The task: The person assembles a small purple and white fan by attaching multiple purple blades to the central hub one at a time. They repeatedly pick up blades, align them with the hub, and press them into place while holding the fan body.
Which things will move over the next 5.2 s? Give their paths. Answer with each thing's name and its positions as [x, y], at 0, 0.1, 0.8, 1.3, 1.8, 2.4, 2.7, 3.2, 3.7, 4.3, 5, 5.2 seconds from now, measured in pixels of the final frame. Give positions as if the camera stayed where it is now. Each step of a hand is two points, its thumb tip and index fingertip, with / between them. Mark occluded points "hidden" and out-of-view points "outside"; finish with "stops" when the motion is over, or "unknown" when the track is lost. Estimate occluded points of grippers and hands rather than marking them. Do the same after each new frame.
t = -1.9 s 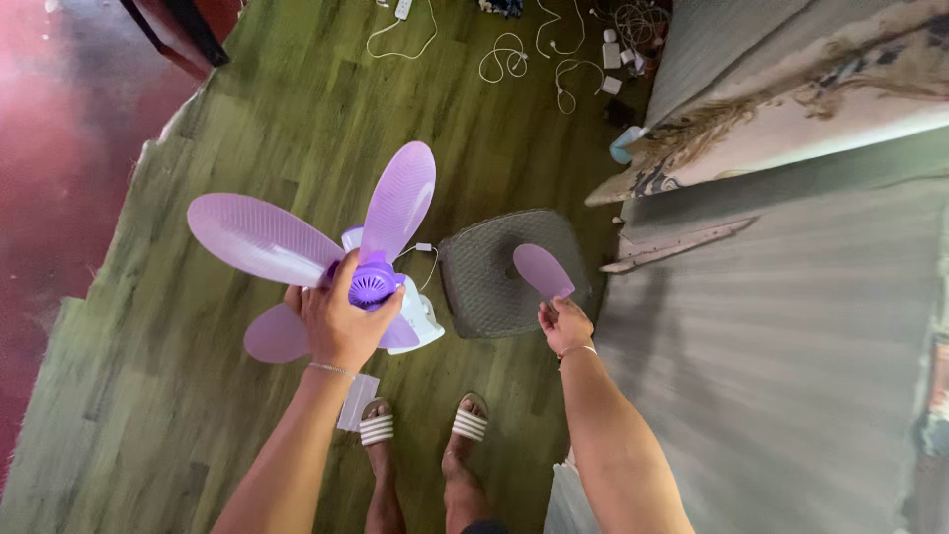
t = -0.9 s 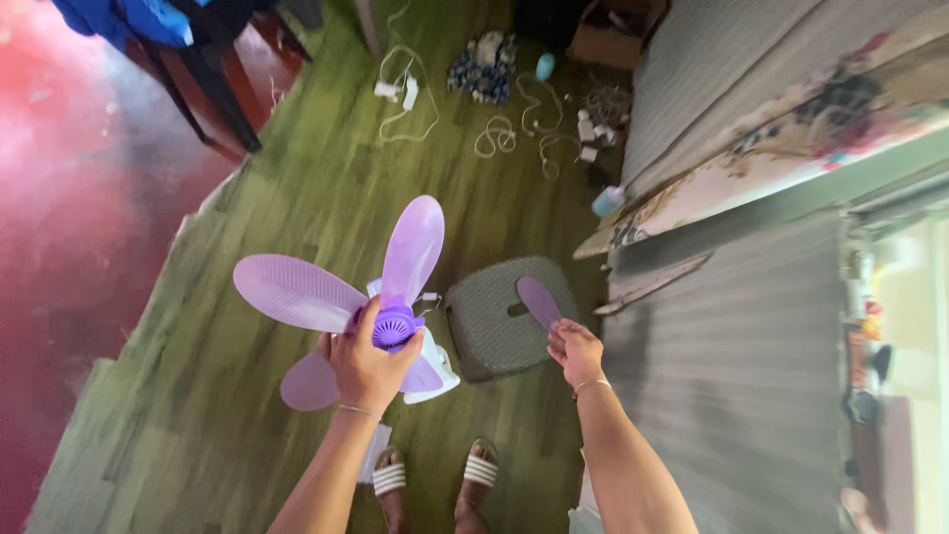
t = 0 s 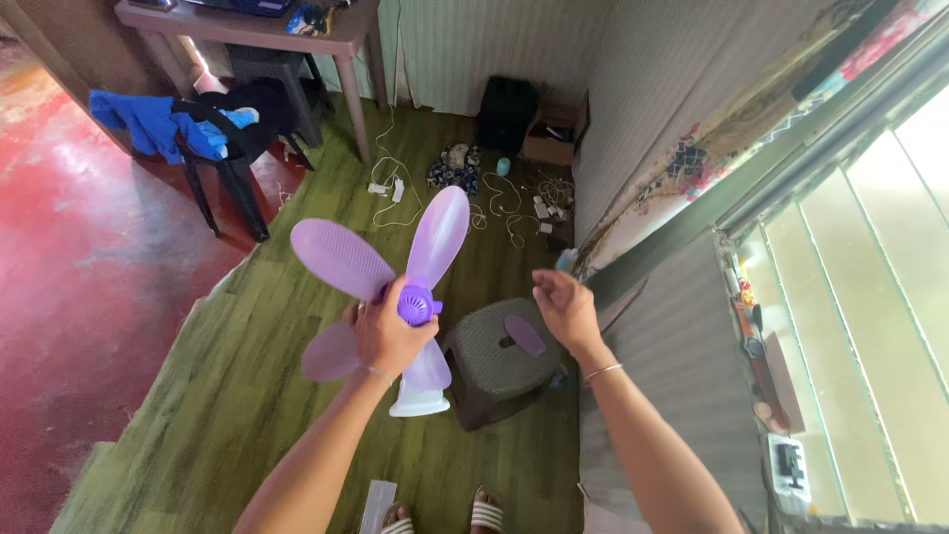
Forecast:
purple and white fan body: [417, 311] [417, 307] [434, 291] [440, 306] [440, 305] [445, 300] [445, 299] [448, 303] [446, 305] [464, 296] [488, 319] [487, 317]
purple fan blade: [439, 234] [446, 230] [499, 213] [531, 248] [540, 254] [546, 258] [550, 272] [557, 291] [558, 292] [529, 222] [558, 237] [561, 242]
purple fan blade: [341, 260] [346, 246] [389, 194] [427, 199] [434, 194] [440, 187] [454, 188] [467, 194] [468, 194] [413, 197] [447, 228] [448, 234]
purple fan blade: [332, 353] [328, 342] [326, 294] [337, 276] [338, 264] [340, 251] [347, 241] [352, 233] [354, 232] [350, 299] [399, 325] [401, 327]
left hand: [433, 319]/[407, 275] [433, 314]/[411, 268] [447, 307]/[442, 247] [449, 327]/[445, 274] [441, 325]/[445, 278] [451, 321]/[456, 259] [448, 312]/[460, 262] [446, 318]/[463, 267] [448, 321]/[462, 271] [472, 301]/[468, 255] [505, 303]/[493, 282] [502, 303]/[491, 284]
right hand: [534, 289]/[536, 273] [537, 282]/[537, 258] [473, 293]/[446, 233] [467, 273]/[470, 263] [475, 297]/[465, 262] [471, 285]/[474, 255] [473, 292]/[473, 257] [473, 298]/[488, 272] [474, 301]/[489, 274] [511, 248]/[576, 224] [513, 262]/[553, 260] [514, 266]/[555, 268]

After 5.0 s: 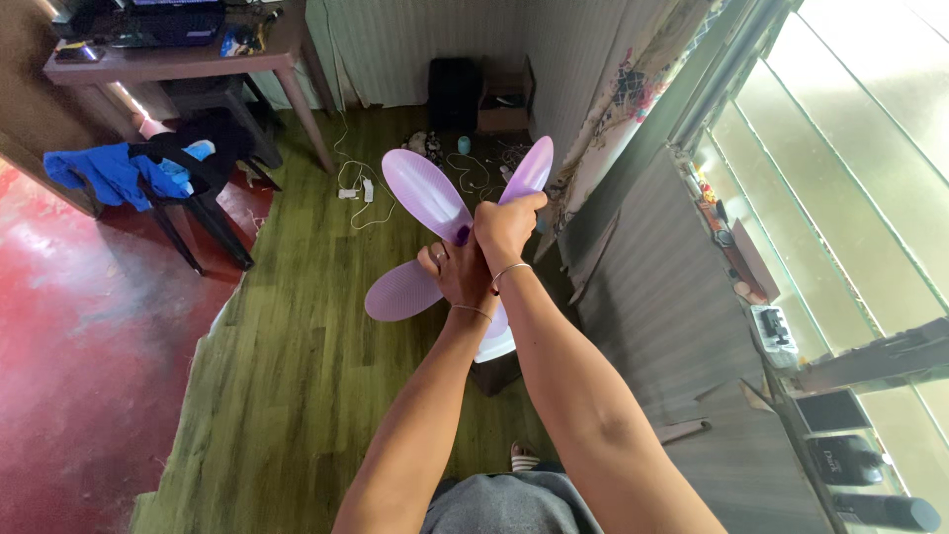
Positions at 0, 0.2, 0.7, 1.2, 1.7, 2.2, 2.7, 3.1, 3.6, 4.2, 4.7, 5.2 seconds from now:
purple and white fan body: [482, 267] [481, 266] [476, 240] [476, 233] [484, 245] [465, 261] [429, 258] [425, 270] [420, 287] [428, 305] [431, 295] [439, 281]
purple fan blade: [526, 178] [530, 182] [531, 157] [513, 146] [532, 155] [587, 108] [559, 209] [546, 270] [519, 312] [499, 314] [490, 294] [490, 294]
purple fan blade: [426, 193] [427, 199] [433, 163] [449, 150] [466, 174] [432, 198] [387, 184] [384, 204] [370, 245] [378, 271] [385, 253] [405, 213]
purple fan blade: [403, 291] [405, 292] [396, 248] [426, 232] [435, 250] [407, 266] [357, 252] [363, 264] [366, 290] [379, 308] [374, 298] [373, 270]
left hand: [494, 249]/[478, 233] [491, 250]/[477, 235] [492, 262]/[474, 200] [507, 243]/[469, 189] [507, 248]/[484, 208] [474, 273]/[461, 235] [440, 268]/[424, 230] [434, 282]/[418, 242] [431, 301]/[410, 269] [440, 314]/[419, 289] [444, 310]/[423, 278] [451, 295]/[427, 255]
right hand: [492, 210]/[528, 201] [494, 214]/[531, 208] [490, 176]/[474, 178] [482, 168]/[473, 153] [502, 170]/[490, 172] [559, 114]/[544, 111] [556, 235]/[552, 226] [565, 277]/[558, 272] [532, 315]/[533, 313] [520, 328]/[521, 323] [489, 267]/[486, 274] [410, 232]/[408, 236]

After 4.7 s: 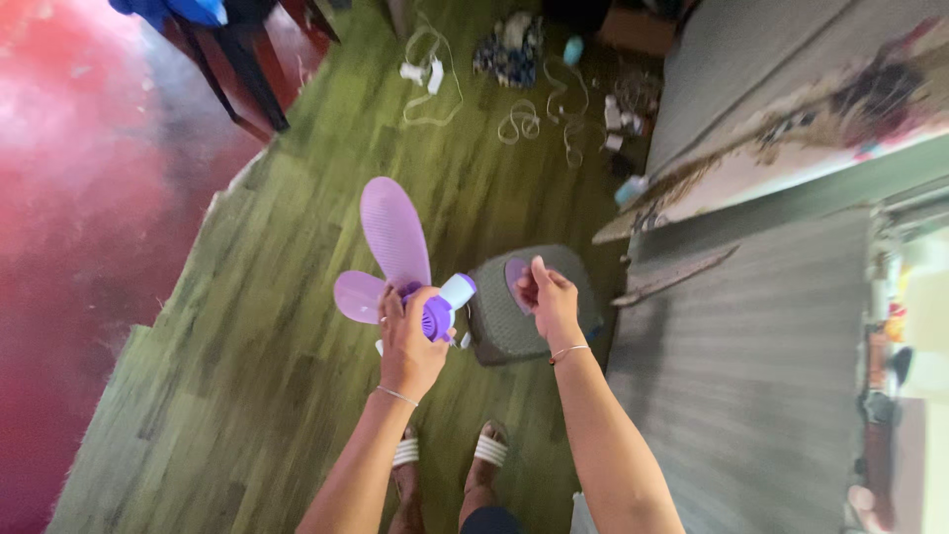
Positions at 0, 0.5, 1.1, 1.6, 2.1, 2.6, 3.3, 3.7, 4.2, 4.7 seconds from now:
purple and white fan body: [439, 313] [447, 331] [433, 293] [436, 276] [433, 299] [443, 301] [451, 289] [432, 298] [394, 304] [391, 302]
purple fan blade: [394, 233] [427, 215] [509, 183] [517, 229] [493, 277] [526, 311] [507, 349] [572, 350] [614, 256] [606, 287]
purple fan blade: [360, 295] [356, 288] [389, 183] [411, 140] [403, 179] [442, 158] [465, 162] [423, 177] [396, 163] [424, 192]
left hand: [450, 333]/[434, 290] [459, 346]/[438, 297] [449, 328]/[371, 259] [482, 296]/[409, 211] [476, 314]/[421, 258] [415, 299]/[375, 261] [424, 249]/[439, 245] [393, 261]/[406, 256] [343, 272]/[363, 253] [371, 292]/[373, 256]
right hand: [535, 264]/[528, 272] [424, 250]/[424, 244] [485, 222]/[480, 207] [480, 250]/[466, 237] [442, 276]/[425, 253] [473, 277]/[459, 251] [452, 315]/[439, 290] [502, 302]/[497, 263] [587, 289]/[605, 259] [610, 315]/[612, 293]

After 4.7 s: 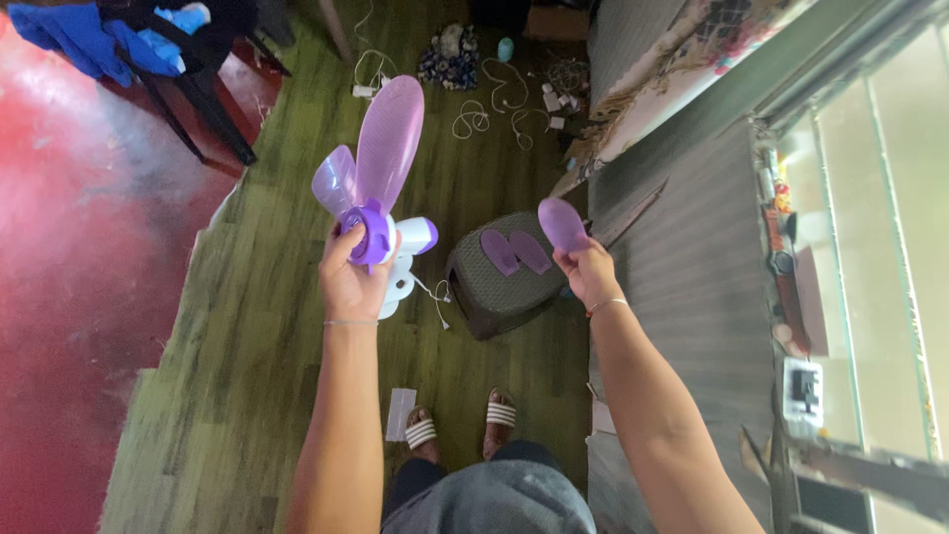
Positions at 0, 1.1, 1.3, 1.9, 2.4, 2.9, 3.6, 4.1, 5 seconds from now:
purple and white fan body: [377, 239] [405, 263] [406, 260] [418, 257] [414, 238] [419, 218] [444, 218] [453, 221] [446, 250]
purple fan blade: [564, 227] [527, 263] [521, 262] [517, 269] stops
purple fan blade: [389, 144] [430, 219] [436, 218] [458, 204] [447, 169] [491, 160] [494, 195] [498, 197] [512, 185]
left hand: [359, 227]/[357, 207] [388, 254]/[391, 250] [392, 252]/[393, 250] [408, 247]/[406, 241] [401, 228]/[408, 220] [413, 207]/[429, 199] [424, 193]/[445, 175] [435, 199]/[456, 191] [479, 258]/[429, 170]
right hand: [571, 249]/[571, 232] [529, 285]/[530, 282] [523, 286]/[522, 282] [535, 217]/[524, 219] [440, 205]/[447, 163] [443, 166]/[433, 152] [448, 186]/[439, 175] [458, 191]/[449, 181] [462, 187]/[449, 177]

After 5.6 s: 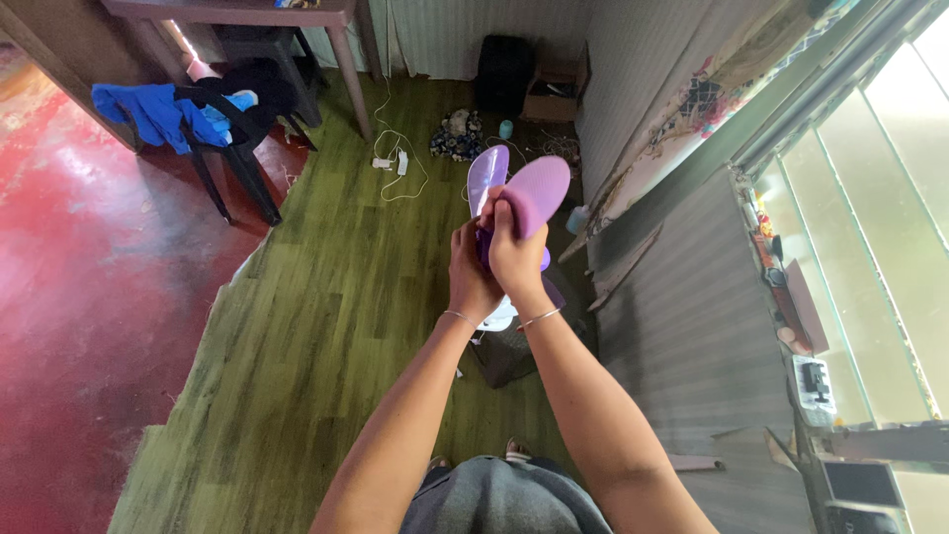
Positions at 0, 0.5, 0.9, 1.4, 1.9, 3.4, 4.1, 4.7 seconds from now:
purple and white fan body: [489, 255] [494, 253] [497, 252] [500, 252] [499, 245] [498, 245] [468, 240] [462, 244]
purple fan blade: [532, 196] [533, 205] [543, 199] [554, 190] [553, 200] [561, 184] [541, 196] [564, 203]
left hand: [516, 253]/[485, 215] [519, 251]/[489, 212] [522, 250]/[496, 212] [526, 265]/[492, 212] [522, 244]/[498, 212] [526, 247]/[494, 203] [490, 246]/[470, 178] [482, 244]/[469, 179]
right hand: [499, 202]/[490, 196] [505, 204]/[496, 196] [515, 201]/[507, 192] [521, 198]/[509, 188] [519, 198]/[509, 191] [528, 190]/[514, 181] [512, 239]/[487, 187] [494, 237]/[488, 214]

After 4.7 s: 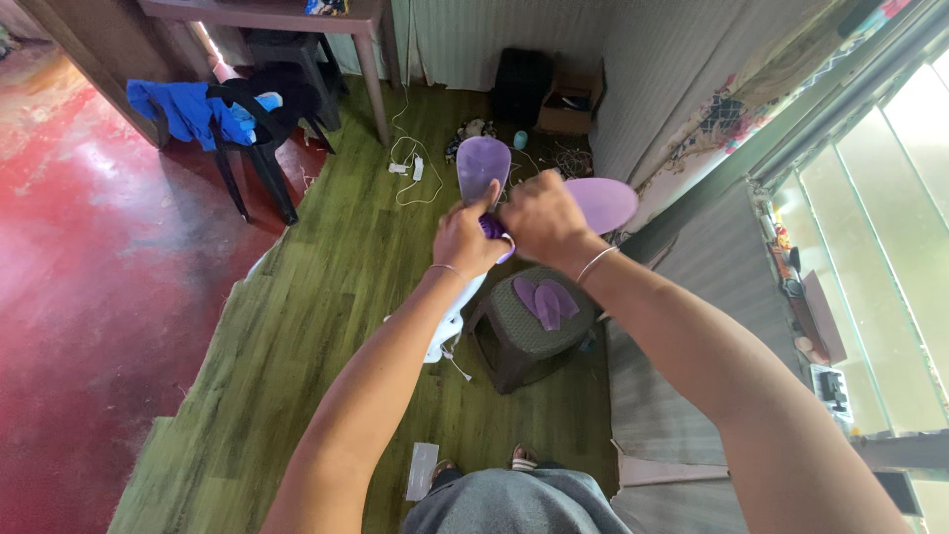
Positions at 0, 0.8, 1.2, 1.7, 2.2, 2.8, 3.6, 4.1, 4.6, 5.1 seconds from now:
purple and white fan body: [486, 243] [471, 237] [468, 254] [457, 271] [457, 286] [463, 284] [474, 282] [494, 264] [495, 244] [499, 230]
purple fan blade: [590, 206] [607, 245] [597, 241] [569, 286] [548, 306] [545, 309] [556, 312] stops
left hand: [506, 244]/[497, 180] [494, 246]/[467, 177] [489, 260]/[453, 198] [477, 277]/[414, 232] [475, 292]/[412, 259] [482, 289]/[420, 260] [498, 288]/[454, 265] [517, 285]/[479, 235] [520, 262]/[468, 203] [531, 246]/[491, 203]
right hand: [519, 238]/[514, 215] [609, 195]/[613, 189] [630, 230]/[624, 229] [588, 292]/[590, 293] [551, 323]/[554, 321] [537, 326]/[536, 324] [541, 241]/[545, 255] [501, 234]/[494, 233] [516, 203]/[506, 206] [536, 203]/[525, 201]

